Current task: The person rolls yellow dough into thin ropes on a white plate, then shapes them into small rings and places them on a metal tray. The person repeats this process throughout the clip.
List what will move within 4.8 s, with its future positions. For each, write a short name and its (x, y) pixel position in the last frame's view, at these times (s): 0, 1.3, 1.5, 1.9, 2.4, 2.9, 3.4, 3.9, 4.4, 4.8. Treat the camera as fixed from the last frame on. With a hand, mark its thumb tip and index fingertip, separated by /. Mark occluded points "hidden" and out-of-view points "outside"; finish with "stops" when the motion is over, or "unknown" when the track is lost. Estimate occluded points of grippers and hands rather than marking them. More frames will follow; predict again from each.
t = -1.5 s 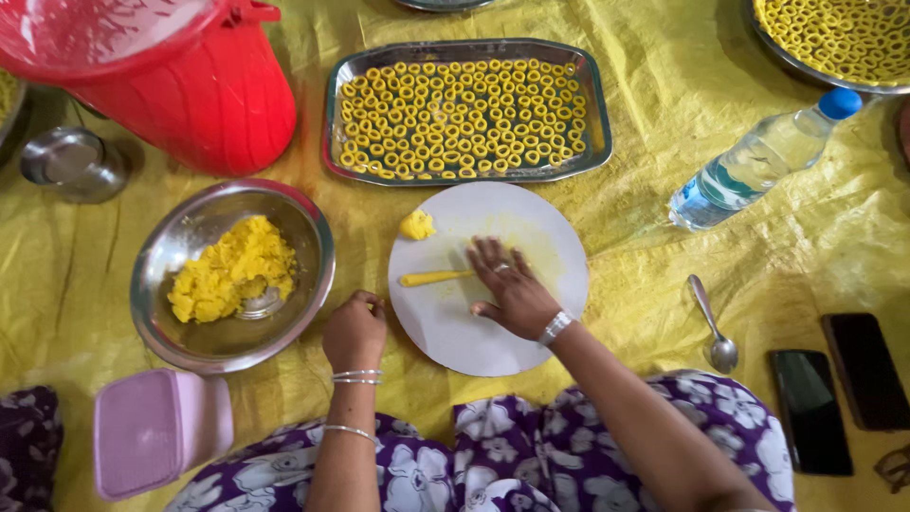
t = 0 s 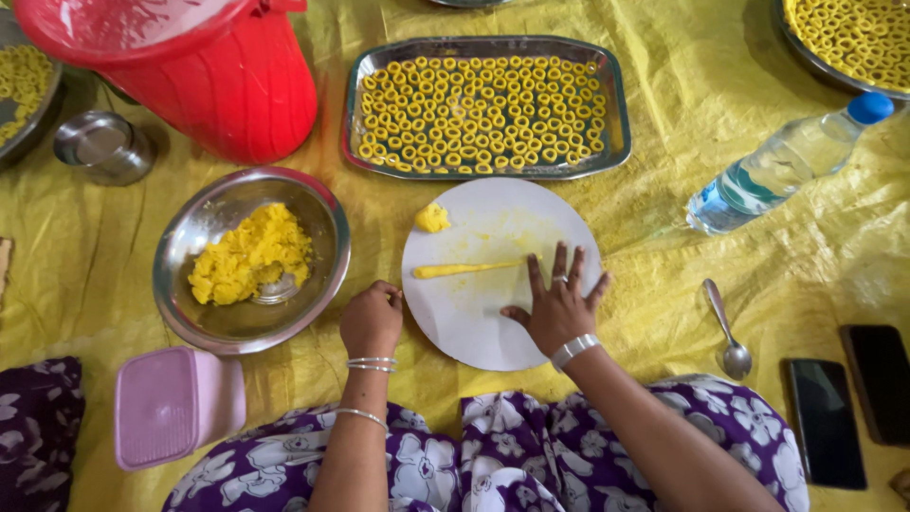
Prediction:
right hand: (502, 309)/(533, 255) (474, 317)/(500, 261) (475, 321)/(501, 266) (467, 313)/(493, 259) (456, 307)/(483, 258) (449, 326)/(489, 266) (453, 330)/(494, 268) (471, 311)/(510, 255) (476, 304)/(508, 250) (488, 303)/(528, 247)

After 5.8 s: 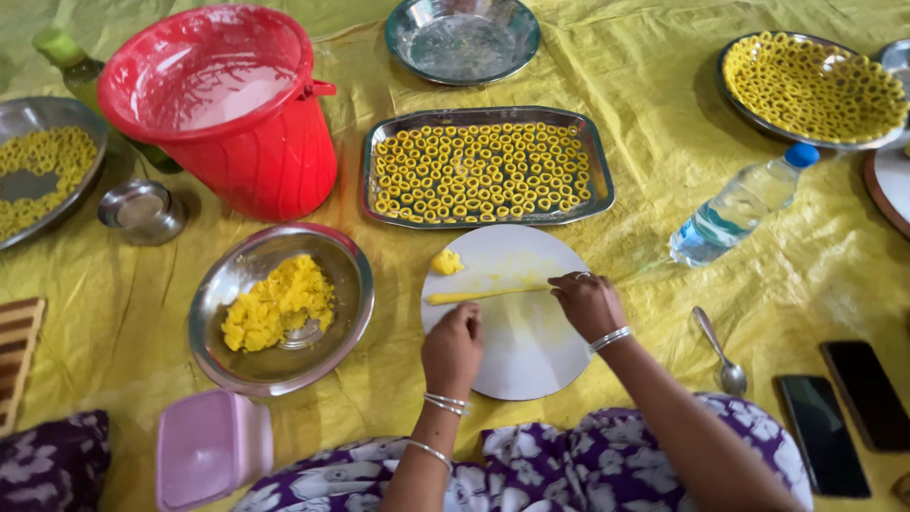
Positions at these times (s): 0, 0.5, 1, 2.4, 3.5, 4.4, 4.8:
left hand: (477, 316)/(475, 310) (534, 333)/(540, 331) (498, 315)/(521, 322) (500, 316)/(508, 321) (506, 326)/(510, 334) stops
right hand: (554, 294)/(552, 284) (546, 295)/(548, 280) (536, 337)/(531, 327) (514, 326)/(513, 314) (510, 329)/(510, 311) (526, 311)/(514, 310) (529, 319)/(510, 311)

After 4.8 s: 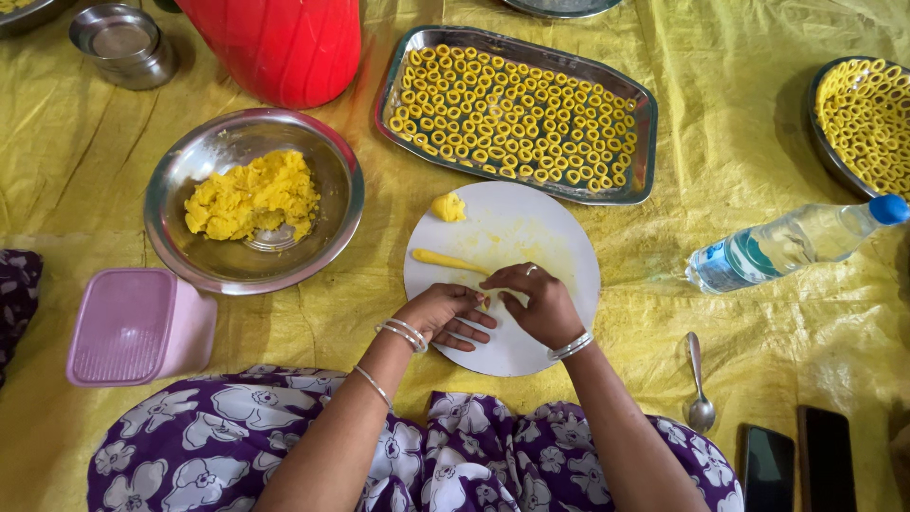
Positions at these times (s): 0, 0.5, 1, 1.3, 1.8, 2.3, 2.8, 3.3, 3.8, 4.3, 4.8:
small yellow dough ring: (482, 300) (483, 305) (485, 304) (486, 307) (493, 302) (574, 223) (635, 162) (634, 169) stops
left hand: (481, 293)/(486, 304) (483, 295)/(488, 303) (486, 297)/(486, 306) (486, 298)/(487, 306) (489, 295)/(492, 303) (499, 322)/(492, 331) (501, 320)/(498, 330) (503, 318)/(503, 328) (505, 319)/(501, 329) (499, 325)/(499, 336) (514, 295)/(513, 290)
right hand: (504, 297)/(487, 283) (507, 293)/(494, 277) (501, 290)/(497, 279) (500, 288)/(496, 278) (499, 296)/(496, 290) (626, 205)/(629, 204) (645, 165)/(646, 162) (639, 170)/(650, 165) (663, 154)/(669, 157) (653, 306)/(664, 320) (698, 263)/(629, 226)

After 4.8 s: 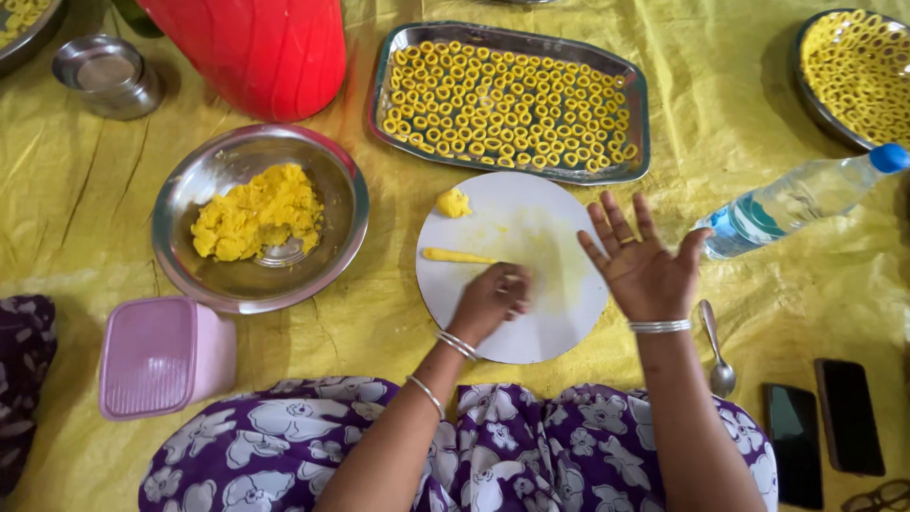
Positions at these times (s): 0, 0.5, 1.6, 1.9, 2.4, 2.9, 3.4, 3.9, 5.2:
left hand: (527, 280)/(525, 275) (567, 323)/(532, 259) (543, 303)/(541, 301) (542, 303)/(538, 301) (548, 304)/(545, 296) (547, 301)/(535, 283) (546, 295)/(539, 281) (533, 297)/(529, 290) (533, 295)/(524, 289)
right hand: (708, 228)/(634, 199) (639, 255)/(564, 220) (615, 278)/(551, 221) (616, 274)/(549, 223) (633, 264)/(558, 220) (624, 263)/(550, 222) (631, 254)/(550, 221) (617, 255)/(535, 226) (619, 258)/(525, 229)

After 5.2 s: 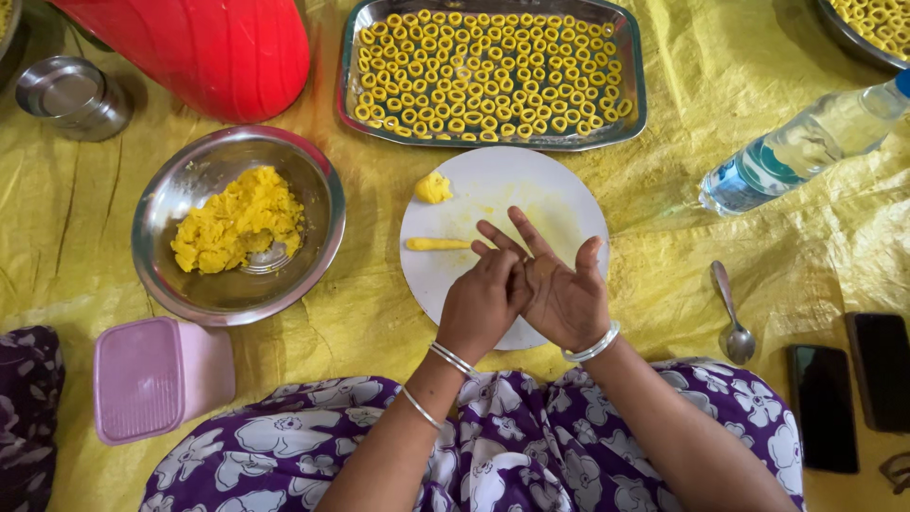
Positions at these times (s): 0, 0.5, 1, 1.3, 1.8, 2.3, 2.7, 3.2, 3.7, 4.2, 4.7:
left hand: (523, 279)/(514, 273) (527, 292)/(526, 266) (602, 369)/(588, 313) (620, 311)/(587, 254) (599, 338)/(624, 313) (570, 359)/(571, 368) (617, 354)/(631, 347) (641, 303)/(621, 262) (628, 305)/(617, 293) (585, 302)/(573, 300) (520, 325)/(528, 317)
right hand: (602, 233)/(504, 211) (671, 191)/(607, 157) (670, 166)/(652, 159) (696, 172)/(681, 158) (678, 245)/(680, 249) (688, 169)/(687, 199) (819, 176)/(711, 151) (853, 282)/(688, 170) (845, 280)/(650, 187) (837, 296)/(633, 211) (711, 313)/(531, 263)

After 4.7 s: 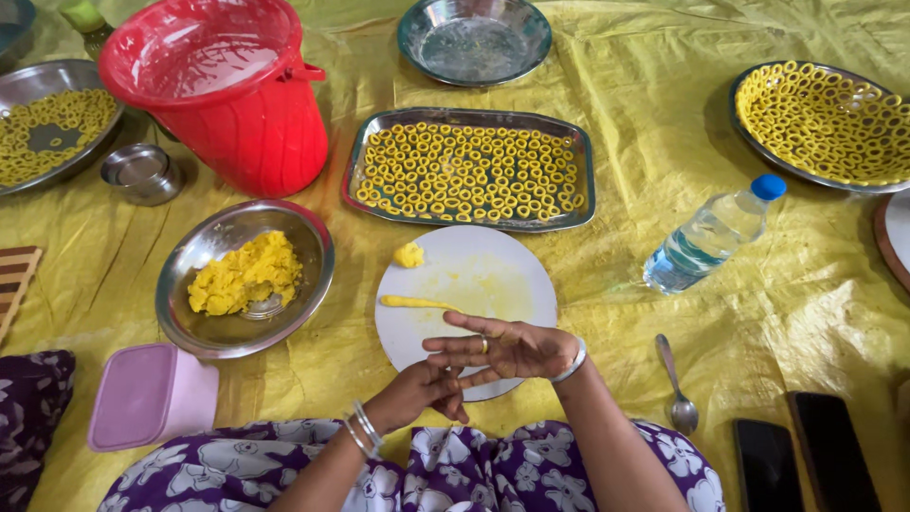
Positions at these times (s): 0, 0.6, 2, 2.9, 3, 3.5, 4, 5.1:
left hand: (456, 382)/(468, 377) (438, 341)/(444, 336) (422, 346)/(419, 340) (424, 344)/(419, 341) (426, 343)/(421, 341) (426, 346)/(419, 350) (424, 342)/(427, 332) (456, 366)/(453, 358)
right hand: (564, 358)/(445, 316) (503, 294)/(445, 282) (509, 294)/(445, 274) (513, 292)/(446, 272) (515, 293)/(446, 272) (524, 285)/(451, 269) (515, 287)/(438, 280) (517, 295)/(436, 289)

